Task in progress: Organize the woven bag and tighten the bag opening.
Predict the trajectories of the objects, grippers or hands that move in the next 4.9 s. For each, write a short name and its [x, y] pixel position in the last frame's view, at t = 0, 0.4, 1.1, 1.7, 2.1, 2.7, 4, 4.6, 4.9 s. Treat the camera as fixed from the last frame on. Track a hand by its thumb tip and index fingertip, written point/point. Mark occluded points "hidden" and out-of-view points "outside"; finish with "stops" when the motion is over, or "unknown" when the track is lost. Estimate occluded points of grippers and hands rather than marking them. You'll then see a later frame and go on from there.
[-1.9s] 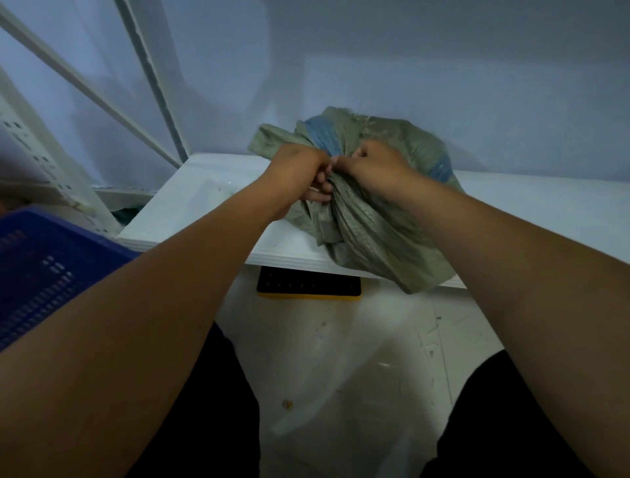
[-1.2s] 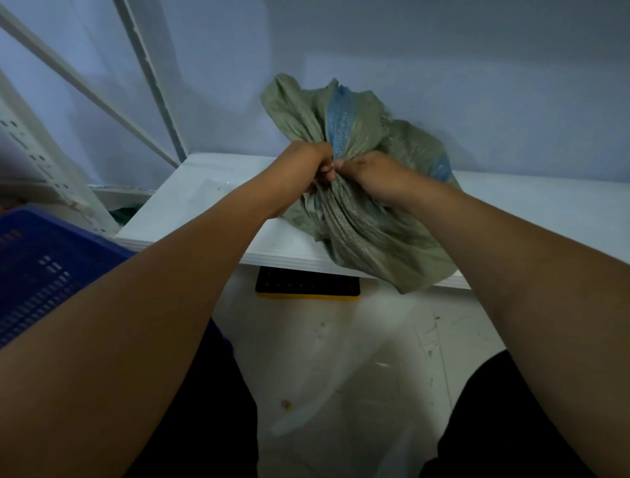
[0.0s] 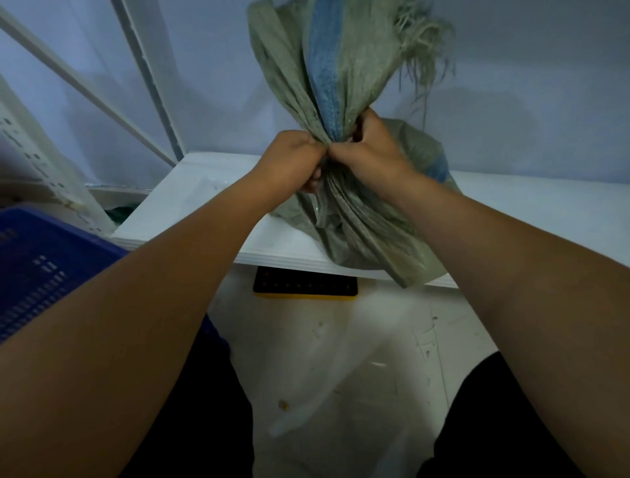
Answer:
green woven bag with blue stripe: [362, 192] [360, 201] [356, 203] [357, 201] [355, 204] [356, 201] [347, 204] [347, 199] [346, 196]
white zip tie: [328, 164] [328, 171] [328, 176] [339, 167] [324, 172] [331, 160] [321, 154] [324, 150] [325, 145]
left hand: [319, 153]/[323, 162] [319, 171]/[327, 182] [319, 182]/[332, 194] [320, 168]/[319, 179] [315, 185]/[320, 194] [314, 165]/[313, 178] [306, 158]/[302, 161] [297, 152]/[301, 161] [305, 145]/[304, 152]
right hand: [323, 152]/[336, 122] [319, 166]/[330, 132] [331, 176]/[346, 154] [348, 169]/[355, 161] [333, 174]/[336, 170] [326, 159]/[327, 162] [315, 157]/[323, 143] [317, 152]/[324, 148] [324, 148]/[340, 152]

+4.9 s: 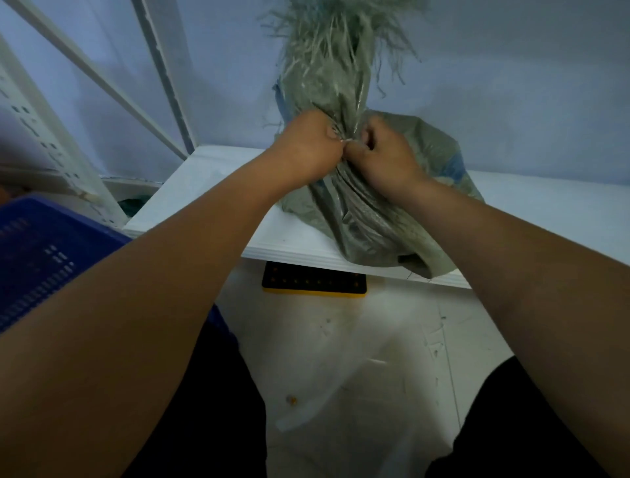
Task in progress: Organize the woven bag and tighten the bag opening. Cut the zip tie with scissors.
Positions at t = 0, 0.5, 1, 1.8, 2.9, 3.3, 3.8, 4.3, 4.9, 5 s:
green woven bag with blue stripe: [366, 192] [365, 187] [372, 193] [377, 186] [389, 183] [389, 185] [406, 179] [403, 192] [396, 193] [396, 193]
white zip tie: [346, 140] [355, 133] [365, 127] [369, 133] [387, 118] [412, 138] [484, 180] [496, 218] [489, 225] [488, 226]
left hand: [327, 140]/[327, 146] [347, 141]/[344, 152] [350, 143]/[349, 154] [353, 161]/[353, 175] [371, 149]/[370, 145] [384, 160]/[364, 152] [455, 189]/[433, 178] [482, 209]/[458, 195] [472, 213]/[441, 198] [471, 213]/[440, 198]
right hand: [345, 144]/[361, 147] [348, 140]/[372, 143] [372, 143]/[372, 145] [368, 150]/[355, 165] [374, 148]/[377, 151] [389, 162]/[379, 160] [461, 191]/[440, 191] [489, 248]/[491, 243] [486, 278]/[496, 249] [480, 280]/[491, 247]

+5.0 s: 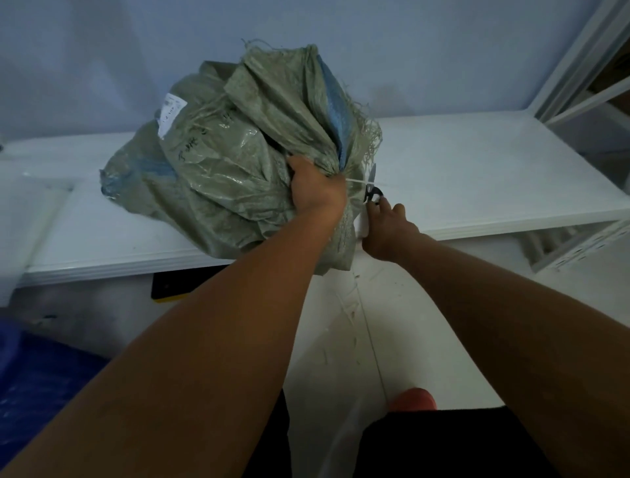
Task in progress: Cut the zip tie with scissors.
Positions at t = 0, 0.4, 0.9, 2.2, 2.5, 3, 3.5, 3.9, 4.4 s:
green woven bag with blue stripe: [251, 163] [253, 158] [253, 165] [163, 158] [167, 157] [154, 131] [141, 122] [137, 147] [163, 152]
white zip tie: [357, 181] [358, 181] [350, 184] [177, 38] [188, 69] [149, 61] [131, 40] [111, 35] outside
black-handled scissors: [372, 189] [376, 195] [362, 212] outside outside outside outside outside outside
left hand: [337, 170]/[304, 160] [338, 172]/[310, 159] [339, 175]/[317, 169] [137, 97]/[132, 110] [133, 104]/[127, 115] [109, 87]/[81, 113] [81, 56]/[97, 90] [77, 62]/[55, 105] [105, 62]/[104, 35]
right hand: [365, 239]/[372, 201] [367, 230]/[370, 203] [376, 230]/[368, 219] [122, 115]/[130, 126] [118, 112]/[127, 136] [110, 122]/[109, 135] [43, 78]/[74, 126] [71, 12]/[131, 76] [92, 20]/[161, 37]

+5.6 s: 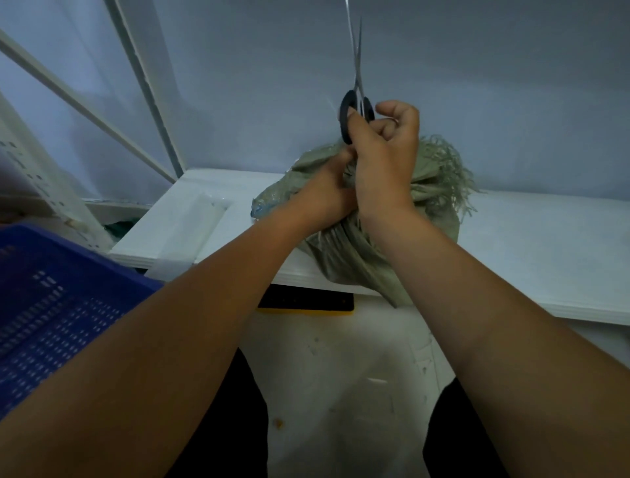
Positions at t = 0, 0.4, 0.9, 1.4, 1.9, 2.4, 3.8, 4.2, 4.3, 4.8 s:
green woven bag with blue stripe: [349, 222] [350, 217] [353, 211] [354, 224] [362, 219] [363, 217] [340, 199] [338, 198] [338, 200] [336, 206]
white zip tie: [335, 113] [379, 120] [403, 140] [385, 141] [381, 166] [375, 170] [341, 114] [350, 126] [355, 126] [352, 137]
black-handled scissors: [358, 94] [351, 101] [400, 77] [385, 64] [435, 74] [438, 83] [318, 167] [322, 166] stops
left hand: [360, 175]/[365, 164] [367, 177]/[371, 138] [368, 182]/[365, 147] [370, 187]/[368, 191] [383, 237]/[381, 191] [360, 228]/[364, 184] [325, 188]/[310, 154] [327, 167]/[313, 152] [328, 165]/[313, 151] [327, 167]/[312, 141]
right hand: [349, 109]/[373, 108] [371, 110]/[377, 115] [402, 89]/[387, 100] [369, 84]/[371, 95] [415, 87]/[412, 94] [419, 94]/[417, 96] [302, 170]/[326, 183] [314, 172]/[332, 188] [315, 176]/[336, 188] [324, 180]/[339, 187]

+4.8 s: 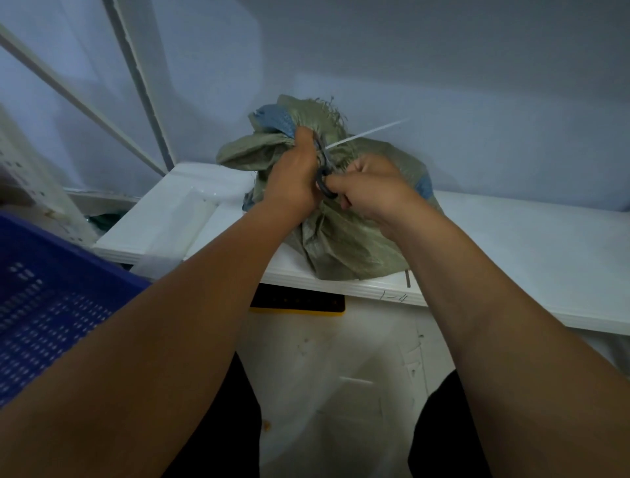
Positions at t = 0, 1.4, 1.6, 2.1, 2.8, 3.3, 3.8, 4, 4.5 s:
green woven bag with blue stripe: [333, 207] [348, 202] [353, 204] [351, 201] [354, 202] [354, 202] [356, 203] [359, 204] [375, 210]
white zip tie: [352, 138] hidden hidden [380, 194] [379, 192] [379, 192] hidden hidden hidden
black-handled scissors: [324, 168] [391, 194] [410, 215] [414, 205] [420, 190] [426, 209] [432, 227] [449, 220] [486, 266]
left hand: [325, 168]/[310, 140] [365, 194]/[354, 163] [372, 203]/[364, 171] [376, 202]/[370, 175] [375, 203]/[369, 179] [375, 204]/[369, 179] [399, 209]/[404, 182] [419, 222]/[431, 194] [454, 241]/[448, 213]
right hand: [322, 180]/[338, 189] [399, 184]/[425, 184] [413, 208]/[444, 202] [400, 216]/[425, 210] [418, 195]/[447, 185] [411, 218]/[437, 210] [441, 224]/[465, 216] [454, 224]/[475, 219] [489, 275]/[490, 274]

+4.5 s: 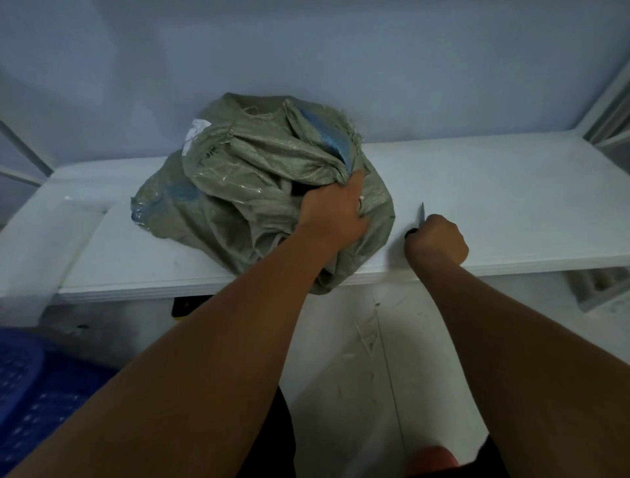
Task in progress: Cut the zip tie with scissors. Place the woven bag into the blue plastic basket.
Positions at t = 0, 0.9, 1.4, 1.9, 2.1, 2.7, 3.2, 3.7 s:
green woven bag with blue stripe: [271, 187] [267, 179] [229, 195] [149, 240] [135, 254] [130, 299] [128, 310] [115, 295]
white zip tie: hidden hidden hidden hidden hidden [68, 278] [32, 285] outside
left hand: [369, 208]/[359, 174] [362, 179]/[341, 132] [225, 134]/[175, 63] outside outside outside [22, 345]/[29, 301] outside
right hand: [422, 236]/[423, 234] [370, 159]/[360, 164] [231, 154]/[215, 150] outside/[29, 284] outside/[33, 205] [129, 287]/[139, 285] [102, 270]/[110, 263] [62, 332]/[97, 278]

